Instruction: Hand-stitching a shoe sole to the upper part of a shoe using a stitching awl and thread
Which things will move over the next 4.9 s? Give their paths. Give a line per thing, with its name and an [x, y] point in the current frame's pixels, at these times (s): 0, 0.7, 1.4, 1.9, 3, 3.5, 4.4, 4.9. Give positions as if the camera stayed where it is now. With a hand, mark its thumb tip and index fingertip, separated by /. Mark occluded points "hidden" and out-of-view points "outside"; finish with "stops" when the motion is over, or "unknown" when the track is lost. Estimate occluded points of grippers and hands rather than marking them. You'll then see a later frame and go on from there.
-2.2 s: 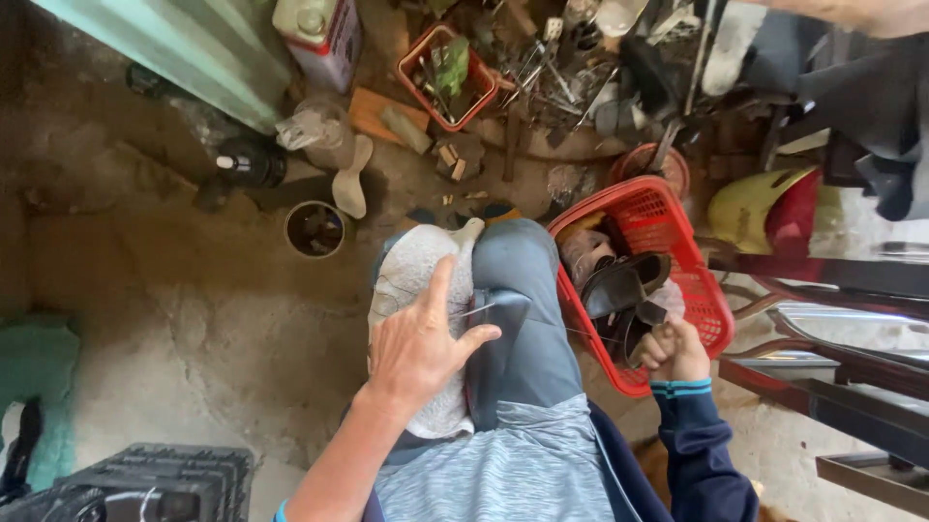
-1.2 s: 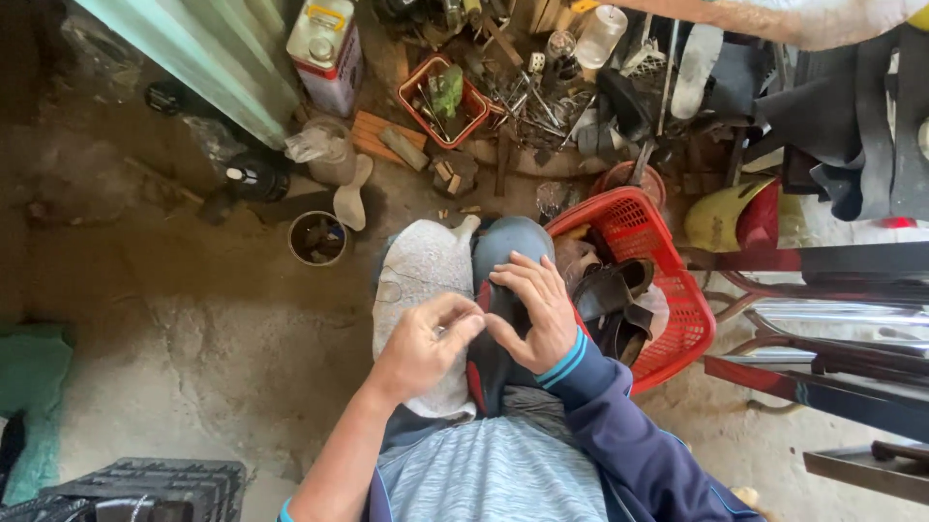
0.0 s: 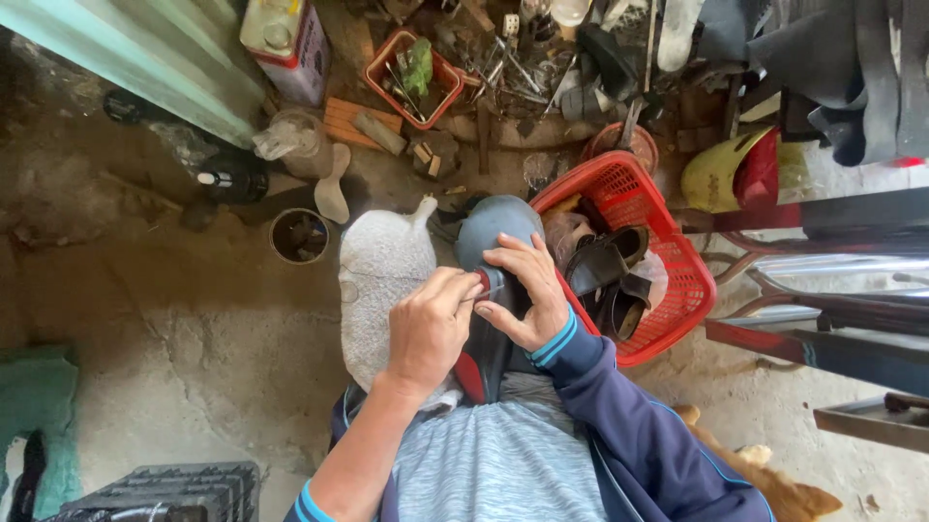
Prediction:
black flat shoe with red sole pads: [488, 336] [475, 327] [488, 323] [507, 308] [495, 288] [496, 284] [514, 311] [510, 329]
stitching awl with wooden handle: [469, 299] [461, 306] [453, 313] [486, 315] [480, 314] [488, 313] [515, 367] [474, 339]
thin stitching thread: [389, 277] [388, 292] [386, 308] [401, 312] [389, 330] [389, 331] [381, 317] [381, 317]
left hand: [478, 288]/[479, 280] [159, 404]/[165, 421] [493, 316]/[452, 248] [511, 307]/[473, 320] [484, 295]/[468, 325] [493, 287]/[480, 316] [525, 341]/[503, 361] [516, 343]/[486, 292]
right hand: [474, 308]/[487, 257] [502, 302]/[505, 264] [574, 259]/[571, 288] [570, 257]/[572, 279] [550, 296]/[560, 303] [547, 302]/[557, 315] [536, 294]/[543, 260] [534, 323]/[543, 279]

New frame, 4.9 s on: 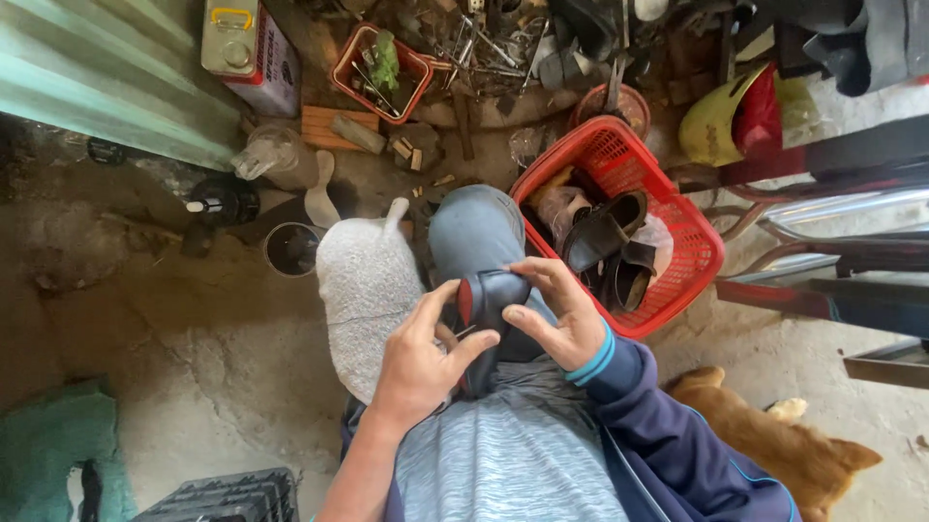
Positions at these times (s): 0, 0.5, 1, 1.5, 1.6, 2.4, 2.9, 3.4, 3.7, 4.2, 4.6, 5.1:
black flat shoe with red sole pads: [486, 322] [472, 357] [515, 350] [513, 348] [512, 348] [427, 349] [427, 341] [425, 326] [421, 323] [401, 337] [410, 351] [414, 360]
stitching awl with wooden handle: [451, 336] [421, 379] [370, 371] [479, 320] [483, 316] [375, 319] [385, 326] hidden hidden hidden hidden hidden
thin stitching thread: [370, 318] [370, 318] [370, 318] [370, 318] [370, 318] [370, 318] [370, 318] [370, 318] [370, 318] [370, 318] [488, 285] [479, 317]
left hand: [493, 337]/[461, 287] [474, 373]/[447, 334] [392, 366]/[386, 328] [458, 362]/[469, 324] [461, 357]/[475, 320] [352, 364]/[366, 323] [362, 372]/[377, 327] [370, 361]/[384, 315] [370, 346]/[384, 311] [345, 343]/[348, 323] [353, 334]/[357, 315] [356, 335]/[362, 319]
right hand: [510, 313]/[516, 267] [493, 368]/[474, 307] [534, 280]/[485, 253] [531, 292]/[482, 263] [532, 294]/[483, 262] [408, 312]/[382, 275] [403, 323]/[384, 300] [399, 313]/[386, 296] [396, 312]/[383, 296] [455, 291]/[445, 257] [520, 253]/[523, 252] [507, 332]/[495, 332]

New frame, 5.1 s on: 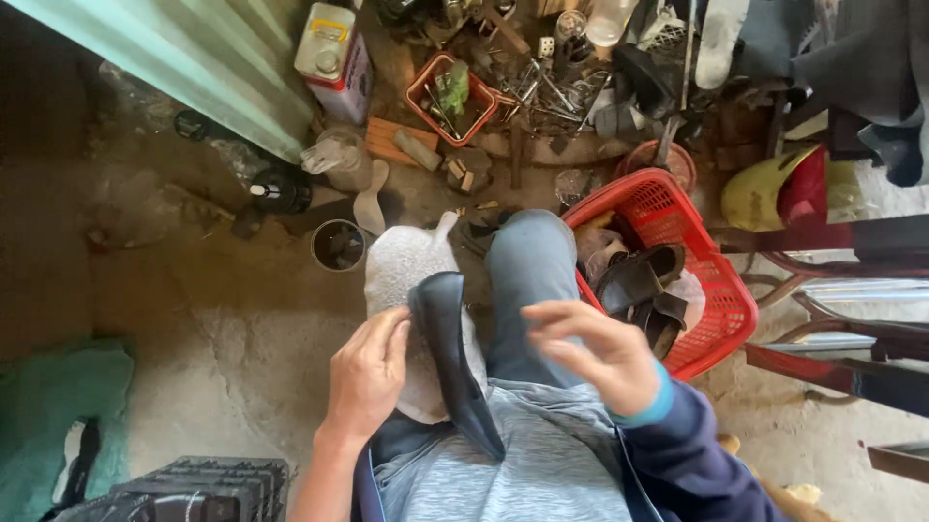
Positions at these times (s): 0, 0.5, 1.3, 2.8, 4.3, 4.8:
black flat shoe with red sole pads: [453, 362] [470, 368] [489, 360] [495, 358] [504, 349] [522, 358]
stitching awl with wooden handle: hidden hidden hidden [429, 313] [476, 309] [454, 321]
thin stitching thread: [523, 331] hidden hidden [446, 307] [417, 305] [513, 229]
left hand: [403, 328]/[410, 314] [431, 321]/[432, 310] [445, 317]/[445, 313] [466, 316]/[411, 317] [515, 333]/[484, 271] [469, 321]/[474, 287]
right hand: [553, 346]/[541, 345] [478, 312]/[463, 305] [479, 315]/[479, 301] [530, 323]/[481, 284] [593, 301]/[614, 261] [516, 322]/[524, 266]

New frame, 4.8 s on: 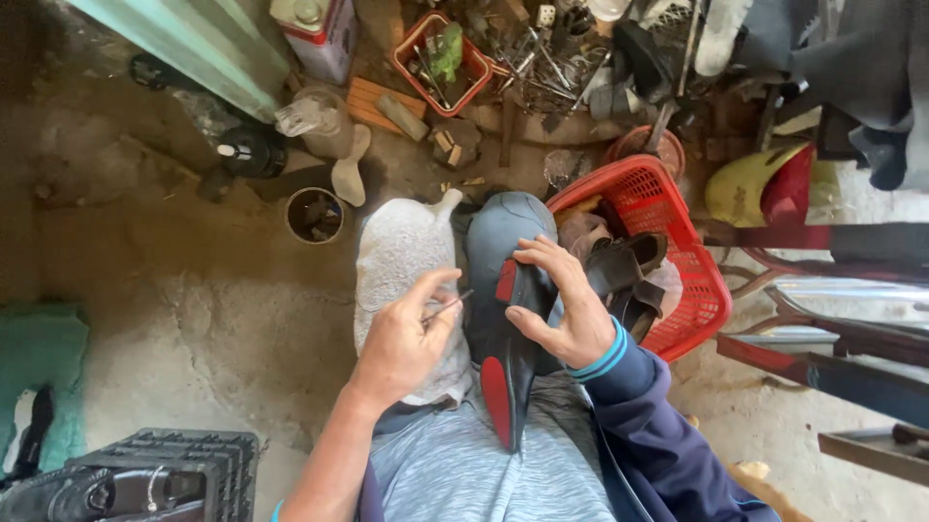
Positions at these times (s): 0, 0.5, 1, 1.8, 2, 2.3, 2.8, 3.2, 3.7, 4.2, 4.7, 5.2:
black flat shoe with red sole pads: [509, 348] [511, 356] [504, 359] [503, 354] [503, 353] [505, 352] [504, 349] [504, 349] [505, 348] [494, 354] [475, 342] [484, 343]
stitching awl with wooden handle: [441, 307] [480, 304] [467, 329] [456, 315] [472, 280] [468, 300] [465, 289] [460, 338] [472, 300] [414, 315] [186, 453] [217, 373]
thin stitching thread: [508, 213] [406, 297] [403, 301] [383, 301] [376, 301] [379, 304] [373, 310] [393, 306] [379, 308] [339, 335] [296, 365] [400, 297]
left hand: [457, 307]/[464, 273] [494, 305]/[505, 304] [472, 337]/[442, 367] [469, 287]/[486, 251] [467, 267]/[461, 213] [478, 292]/[484, 260] [468, 277]/[457, 216] [493, 324]/[459, 361] [473, 289]/[475, 243] [433, 317]/[435, 313] [109, 463]/[153, 479] [231, 334]/[237, 364]
right hand: [506, 311]/[517, 253] [499, 313]/[508, 261] [489, 304]/[481, 276] [489, 304]/[508, 250] [491, 305]/[509, 250] [495, 304]/[512, 249] [498, 304]/[515, 250] [500, 304]/[516, 249] [501, 304]/[518, 248] [472, 313]/[486, 259] [501, 318]/[504, 294] [572, 255]/[571, 280]

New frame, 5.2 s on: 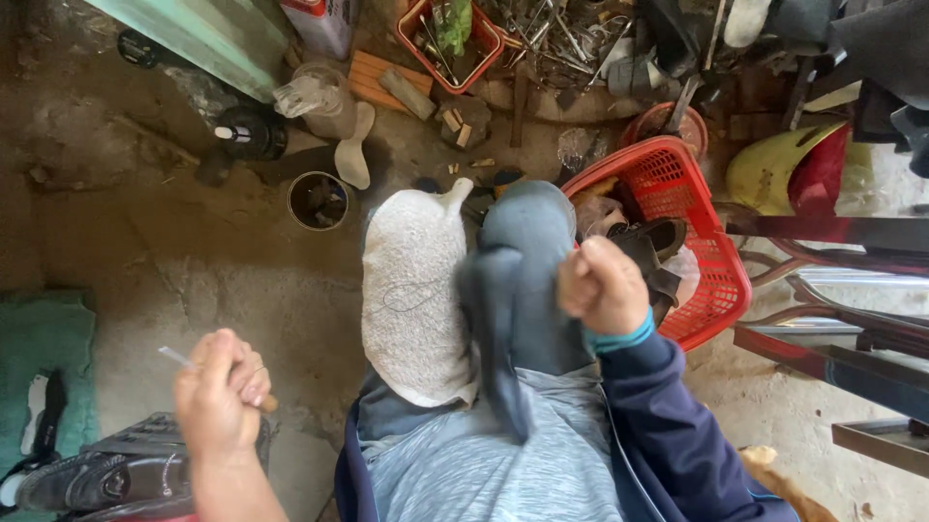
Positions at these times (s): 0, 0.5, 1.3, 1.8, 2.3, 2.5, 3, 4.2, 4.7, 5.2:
black flat shoe with red sole pads: [495, 336] [492, 337] [487, 328] [490, 336] [492, 332] [491, 336] [506, 335] [518, 321] [518, 315] [546, 349]
stitching awl with wooden handle: [221, 377] [260, 340] [448, 302] [430, 305] [456, 312] [457, 324] [463, 337] [501, 333] [497, 333] [461, 360]
thin stitching thread: [409, 297] [414, 298] [392, 301] [392, 301] [392, 301] [392, 302] [390, 302] [404, 301] stops
left hand: [233, 336]/[241, 367] [268, 317]/[265, 314] [460, 303]/[458, 268] [443, 292]/[450, 250] [452, 313]/[463, 289] [448, 321]/[461, 293] [453, 320]/[462, 293] [482, 311]/[479, 280] [479, 311]/[480, 283] [472, 336]/[476, 313]
right hand: [591, 249]/[589, 275] [652, 263]/[669, 246] [558, 334]/[551, 356] [502, 323]/[501, 327] [510, 319]/[503, 326] [507, 322]/[497, 327] [569, 351]/[558, 348] [611, 297]/[612, 323] [589, 318]/[582, 314] [552, 368]/[550, 359]

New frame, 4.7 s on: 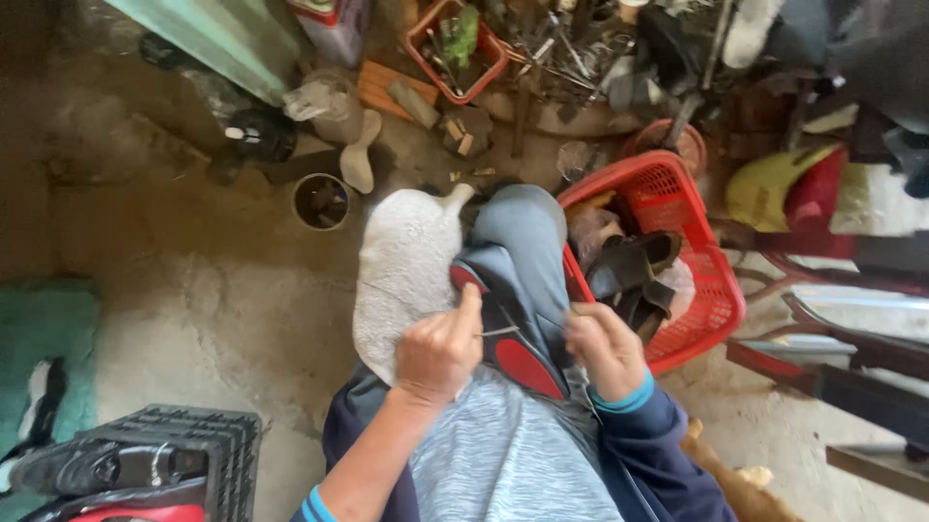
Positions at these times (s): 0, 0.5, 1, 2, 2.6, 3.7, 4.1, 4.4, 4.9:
black flat shoe with red sole pads: [511, 322] [530, 367] [552, 379] [525, 353] [500, 350] [485, 315] [478, 302] [427, 368] [407, 368]
stitching awl with wooden handle: [485, 334] [447, 356] [437, 362] [478, 320] [448, 326] hidden hidden [403, 303] hidden
left hand: [469, 312]/[470, 285] [459, 334]/[464, 311] [448, 381]/[450, 327] [449, 352]/[471, 323] [421, 359]/[443, 325] [447, 337]/[466, 297] [436, 314]/[458, 289] [395, 314]/[414, 303] [397, 309]/[412, 297]
right hand: [576, 324]/[570, 320] [537, 370]/[536, 362] [582, 393]/[544, 340] [548, 363]/[514, 335] [489, 356]/[487, 352] [478, 317]/[483, 324] [465, 318]/[478, 326] [516, 322]/[516, 314] [493, 321]/[492, 310]

